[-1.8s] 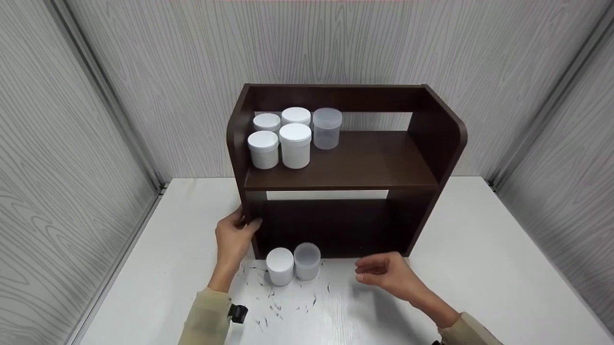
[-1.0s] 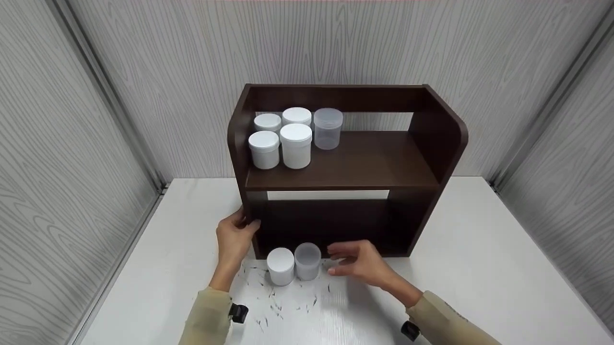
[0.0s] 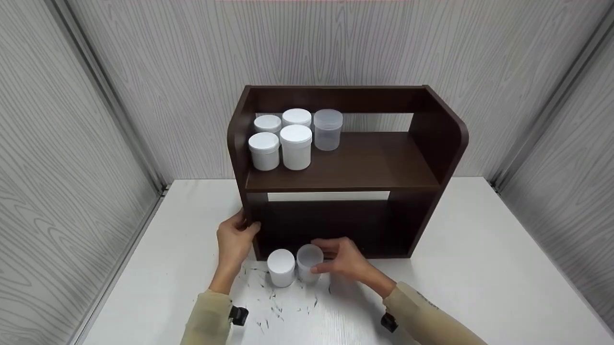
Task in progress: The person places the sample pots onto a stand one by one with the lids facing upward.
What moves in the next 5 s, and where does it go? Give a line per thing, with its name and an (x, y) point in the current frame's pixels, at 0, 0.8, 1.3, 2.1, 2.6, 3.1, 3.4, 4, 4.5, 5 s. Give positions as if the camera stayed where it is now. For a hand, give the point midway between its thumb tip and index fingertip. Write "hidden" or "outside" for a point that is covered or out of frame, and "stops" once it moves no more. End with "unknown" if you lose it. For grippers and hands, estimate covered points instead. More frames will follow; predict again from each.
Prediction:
translucent plastic sample pot: (310, 264) (321, 272) (335, 280) (338, 281) (340, 283) (347, 281) (353, 277) (362, 248) (366, 223) (365, 189)
right hand: (308, 252) (319, 262) (332, 270) (336, 270) (338, 271) (346, 269) (351, 264) (360, 236) (365, 209) (365, 173)

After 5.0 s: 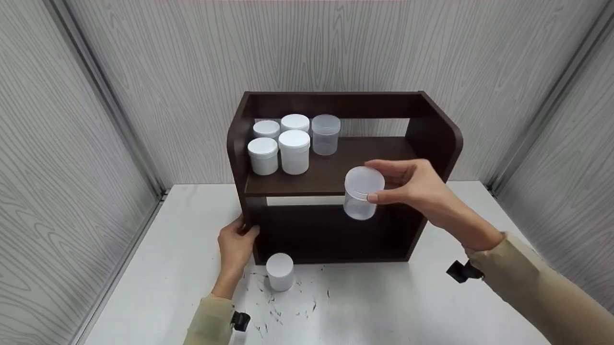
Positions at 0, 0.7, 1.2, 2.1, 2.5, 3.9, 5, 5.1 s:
translucent plastic sample pot: (363, 193) (348, 162) (336, 154) (328, 153) stops
right hand: (362, 177) (346, 145) (333, 135) (325, 134) (325, 135) (350, 169) (358, 256) (354, 262)

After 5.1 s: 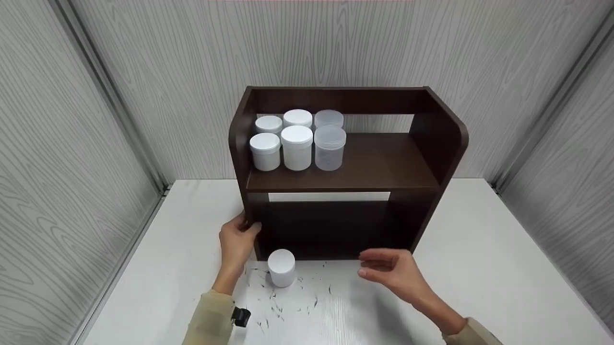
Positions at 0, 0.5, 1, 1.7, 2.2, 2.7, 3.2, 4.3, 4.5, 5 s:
white plastic sample pot: (282, 267) (282, 267) (282, 267) (281, 267) (281, 268) (287, 273) (302, 280) (333, 287) stops
right hand: (356, 259) (328, 272) (305, 265) (283, 256) (279, 257) (283, 262) (299, 269) (330, 277) stops

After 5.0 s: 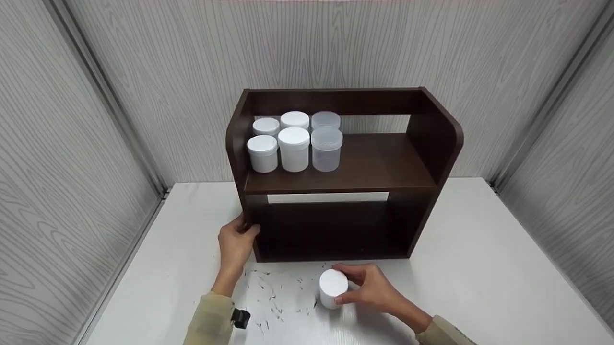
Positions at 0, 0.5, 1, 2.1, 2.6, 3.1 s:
white plastic sample pot: (333, 288) (340, 283) (348, 265) (364, 216) (370, 166) (365, 140)
right hand: (329, 278) (336, 272) (346, 254) (364, 201) (369, 149) (363, 123)

